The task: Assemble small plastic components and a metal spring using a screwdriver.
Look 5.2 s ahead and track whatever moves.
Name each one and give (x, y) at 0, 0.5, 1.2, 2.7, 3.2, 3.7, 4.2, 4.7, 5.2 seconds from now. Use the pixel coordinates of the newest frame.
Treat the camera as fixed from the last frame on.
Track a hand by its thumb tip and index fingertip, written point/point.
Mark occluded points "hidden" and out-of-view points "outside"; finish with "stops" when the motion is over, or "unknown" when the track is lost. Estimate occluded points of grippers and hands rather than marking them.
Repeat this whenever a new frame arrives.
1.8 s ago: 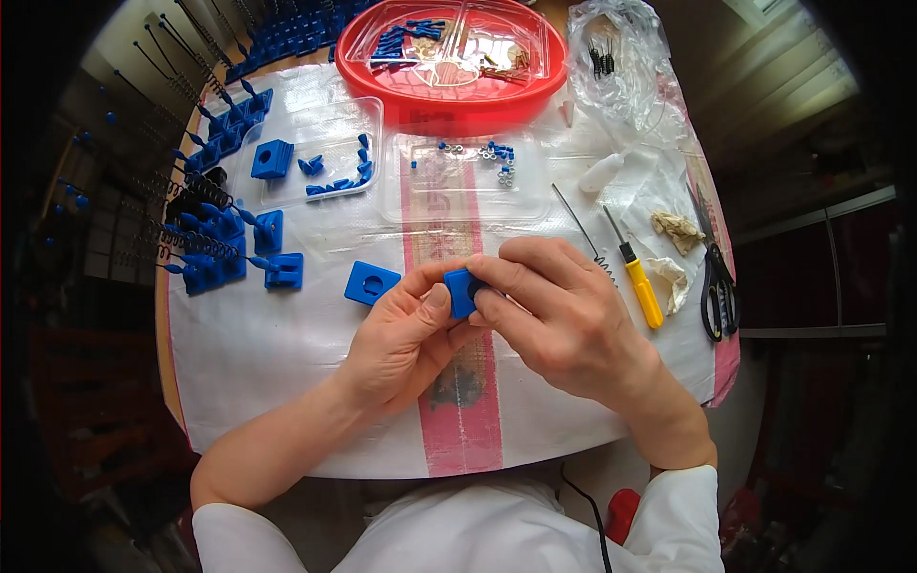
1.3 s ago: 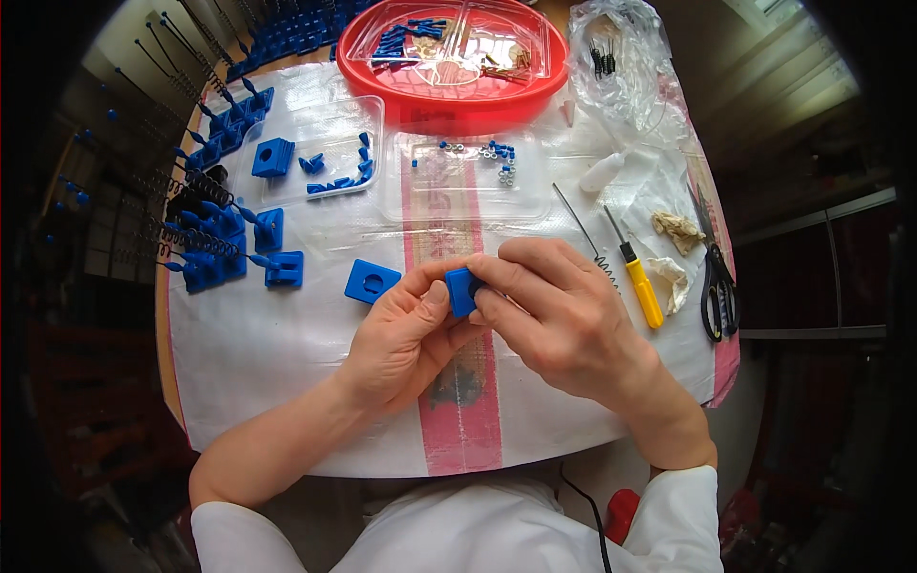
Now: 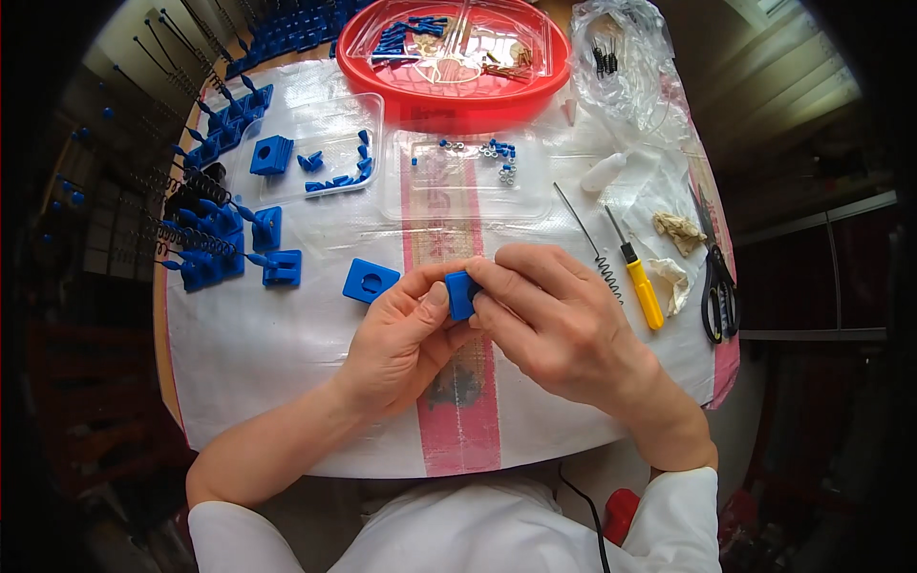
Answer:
blue plastic base plate with round hole: (460, 295) (462, 293) (461, 297) (470, 283) (479, 295) stops
left hand: (433, 283)/(471, 261) (439, 289)/(472, 261) (447, 296)/(469, 262) (457, 302)/(456, 238) (469, 324)/(461, 267) (466, 330)/(458, 269) (464, 332)/(457, 269) (473, 335)/(454, 248) (464, 326)/(457, 262)
right hand: (513, 323)/(506, 301) (512, 323)/(503, 297) (508, 322)/(496, 297) (494, 313)/(493, 254) (507, 318)/(503, 264) (503, 320)/(499, 268) (500, 324)/(499, 268) (504, 322)/(502, 265) (501, 341)/(498, 244)

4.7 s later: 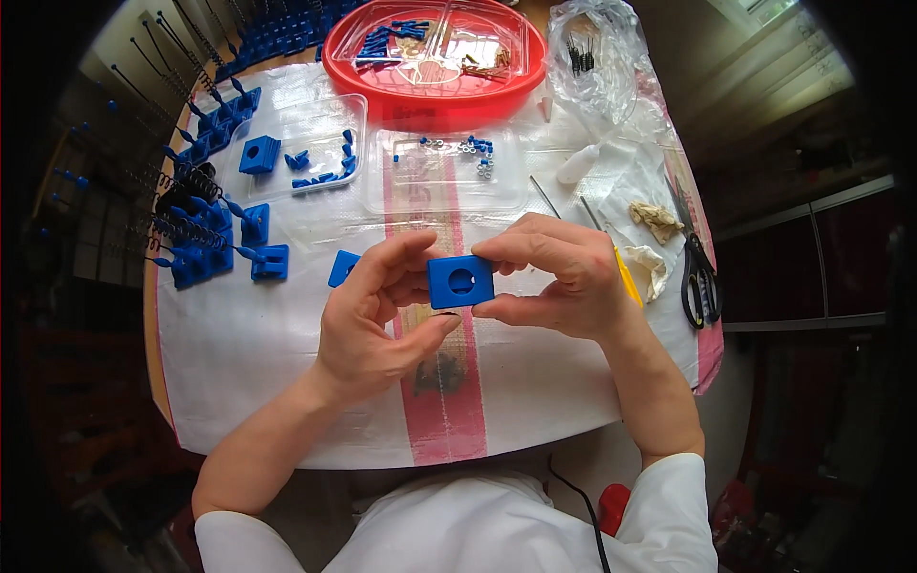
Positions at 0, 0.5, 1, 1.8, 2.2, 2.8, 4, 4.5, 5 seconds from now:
blue plastic base plate with round hole: (460, 281) (455, 281) (451, 282) (457, 282) (448, 286) (440, 282) stops
left hand: (454, 319)/(434, 235) (446, 312)/(437, 250) (443, 311)/(434, 252) (437, 307)/(445, 247) (431, 289)/(451, 266) (430, 278)/(448, 265) (437, 282)/(448, 258) (431, 279)/(448, 256) (429, 276)/(445, 255)
right hand: (484, 306)/(480, 250) (482, 325)/(475, 230) (481, 317)/(475, 232) (481, 298)/(473, 247) (473, 304)/(462, 253) (471, 308)/(455, 228) (469, 287)/(480, 290) (470, 279)/(483, 284) (470, 281)/(476, 291)

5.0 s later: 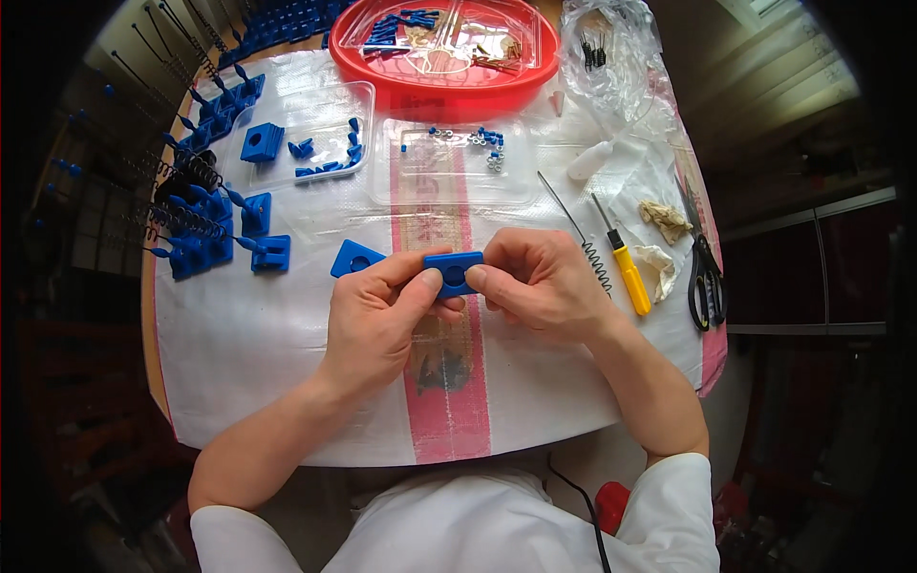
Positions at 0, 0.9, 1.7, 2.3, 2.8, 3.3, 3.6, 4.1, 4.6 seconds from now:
blue plastic base plate with round hole: (453, 274) (458, 269) (468, 275) (467, 266) (464, 263) (454, 255) (452, 263) (453, 260) (453, 270)
left hand: (435, 271)/(452, 250) (417, 258)/(458, 257) (426, 257)/(455, 250) (414, 253)/(447, 241) (432, 268)/(449, 243) (427, 262)/(428, 232) (428, 271)/(430, 238) (433, 273)/(433, 239) (444, 279)/(441, 263)
right hand: (477, 277)/(483, 287) (478, 269)/(491, 284) (490, 250)/(502, 280) (488, 252)/(481, 282) (488, 237)/(479, 268) (476, 257)/(470, 250) (470, 270)/(472, 246) (469, 267)/(478, 246) (462, 276)/(472, 266)

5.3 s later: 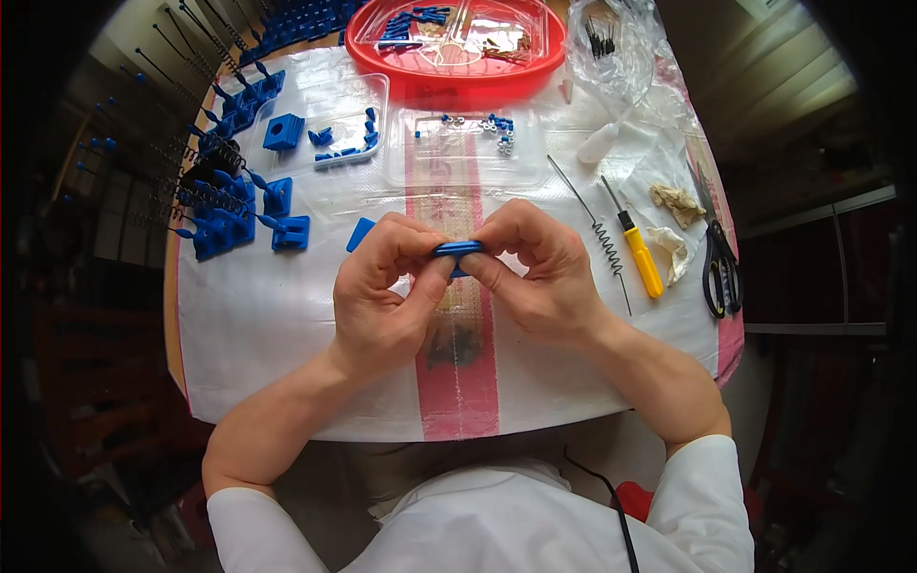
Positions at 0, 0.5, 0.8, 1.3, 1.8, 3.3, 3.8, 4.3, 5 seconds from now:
left hand: (442, 263)/(443, 249) (457, 260)/(450, 204) (447, 257)/(462, 221) (456, 280)/(479, 247) stops
right hand: (467, 259)/(479, 255) (473, 239)/(480, 223) (471, 244)/(475, 227) (478, 275)/(472, 260) (481, 273)/(484, 272) (490, 268)/(496, 266) (488, 269)/(495, 267) (488, 267)/(500, 268) (490, 271)/(491, 268)

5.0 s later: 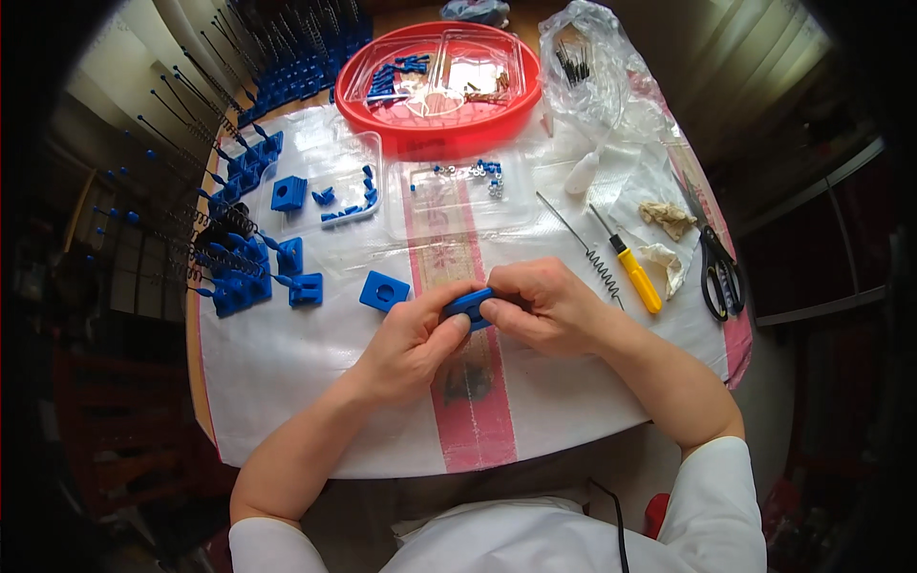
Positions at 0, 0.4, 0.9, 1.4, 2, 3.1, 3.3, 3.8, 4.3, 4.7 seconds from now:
blue plastic base plate with round hole: (468, 308) (470, 307) (473, 310) (467, 308) (457, 295) (459, 284) (458, 285) (472, 292) (461, 315) (461, 315)
small plastic bag of blue parts: (476, 11) (476, 11) (476, 11) (476, 11) (476, 11) (467, 14) (469, 15) (466, 11) outside (450, 204)
left hand: (464, 319)/(482, 286) (470, 321)/(489, 290) (473, 323)/(490, 292) (465, 324)/(484, 291) (455, 309)/(463, 276) (466, 326)/(449, 268) (463, 326)/(449, 270) (475, 336)/(462, 281) (440, 295)/(412, 231) (440, 256)/(379, 167)
right hand: (492, 311)/(493, 308) (496, 311)/(513, 311) (497, 312)/(521, 312) (491, 311)/(506, 309) (529, 249)/(545, 267) (453, 29)/(475, 12) (460, 24)/(475, 17) outside outside (509, 139)/(449, 171)

